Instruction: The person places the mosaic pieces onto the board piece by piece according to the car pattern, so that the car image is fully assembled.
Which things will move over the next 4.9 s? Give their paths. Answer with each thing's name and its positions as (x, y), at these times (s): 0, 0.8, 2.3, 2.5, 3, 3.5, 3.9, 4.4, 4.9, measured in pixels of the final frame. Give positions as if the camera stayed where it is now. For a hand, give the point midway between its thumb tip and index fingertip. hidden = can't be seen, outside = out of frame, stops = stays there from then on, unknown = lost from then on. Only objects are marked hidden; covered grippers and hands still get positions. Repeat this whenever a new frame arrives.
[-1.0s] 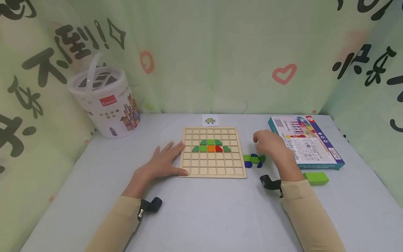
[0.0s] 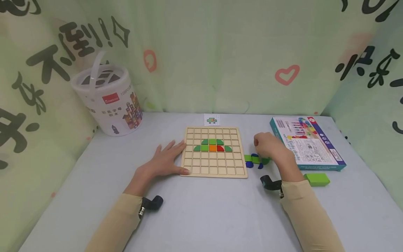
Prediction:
dark green quarter-circle tile: (264, 161) (264, 161) (256, 155) (255, 155) (244, 148) (220, 145) (207, 151) (200, 151) (196, 154)
blue semicircle tile: (254, 155) (252, 152) (252, 144) stops
right hand: (260, 147) (258, 156) (261, 155) (260, 156) (248, 148) (225, 145) (211, 149) (203, 148) (202, 152)

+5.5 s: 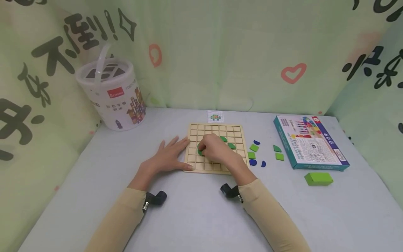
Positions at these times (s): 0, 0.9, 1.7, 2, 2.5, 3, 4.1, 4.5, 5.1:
light green square tile: (254, 148) (254, 148) (254, 148) (254, 147) (252, 146) (249, 143) (208, 150) stops
right hand: (206, 152) (206, 152) (210, 150) (235, 144) (259, 145) (255, 142) (216, 151) (222, 149) (257, 152)

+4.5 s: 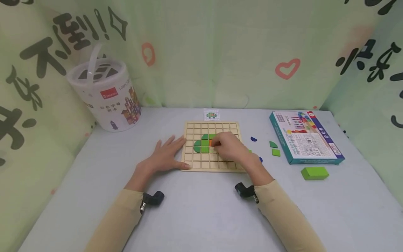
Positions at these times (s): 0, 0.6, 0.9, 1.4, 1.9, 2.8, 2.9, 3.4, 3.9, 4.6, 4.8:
light green square tile: (250, 151) (250, 151) (247, 150) (238, 141) (213, 149) stops
light green square tile: (276, 152) (276, 152) (276, 152) (276, 152) (276, 152) hidden hidden hidden (261, 152) (256, 154) (250, 151)
right hand: (219, 147) (253, 149) (251, 150) (241, 141) (219, 147) (258, 147) (262, 151) (257, 150) (264, 152) (259, 154) (252, 149)

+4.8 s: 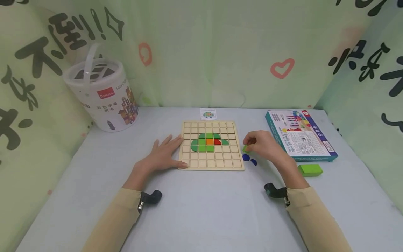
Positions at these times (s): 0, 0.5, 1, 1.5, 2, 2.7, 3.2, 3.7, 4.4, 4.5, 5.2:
light green square tile: (246, 149) (220, 145) (217, 148) stops
dark green quarter-circle tile: (269, 143) (269, 143) (269, 143) hidden hidden (254, 144) (246, 149) (230, 146) (226, 147) stops
right hand: (249, 147) (224, 143) (224, 150) (248, 141) (258, 145) (258, 146) (251, 148) (236, 144) (230, 144) (231, 144) (229, 148)

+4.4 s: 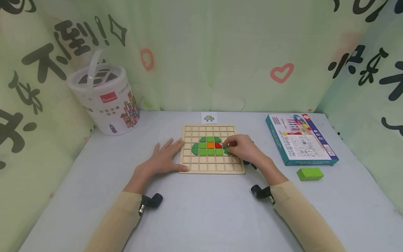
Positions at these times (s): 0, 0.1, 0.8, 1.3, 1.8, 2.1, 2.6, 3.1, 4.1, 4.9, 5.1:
blue semicircle tile: hidden hidden hidden hidden hidden hidden (246, 160) (249, 160) (221, 159) stops
right hand: (230, 147) (232, 147) (230, 151) (231, 151) (237, 149) (247, 156) (250, 159) (254, 160) (228, 159) stops

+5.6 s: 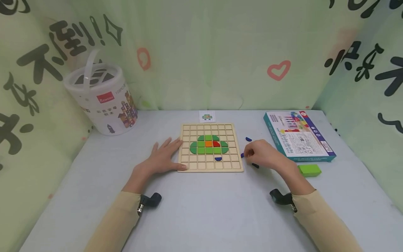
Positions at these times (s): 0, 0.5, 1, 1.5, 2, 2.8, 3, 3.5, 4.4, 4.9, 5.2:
blue semicircle tile: (256, 165) (254, 164) (240, 159) (219, 152) (218, 155) (218, 156) (218, 156) (218, 156) (218, 156) hidden hidden
blue semicircle tile: (242, 155) (242, 155) (242, 155) (242, 155) (242, 155) (242, 155) (242, 155) (242, 154) (225, 148) (203, 155) (200, 158)
right hand: (250, 158) (258, 165) (246, 159) (224, 151) (222, 154) (243, 143) (246, 149) (247, 154) (229, 149) (210, 155) (207, 157)

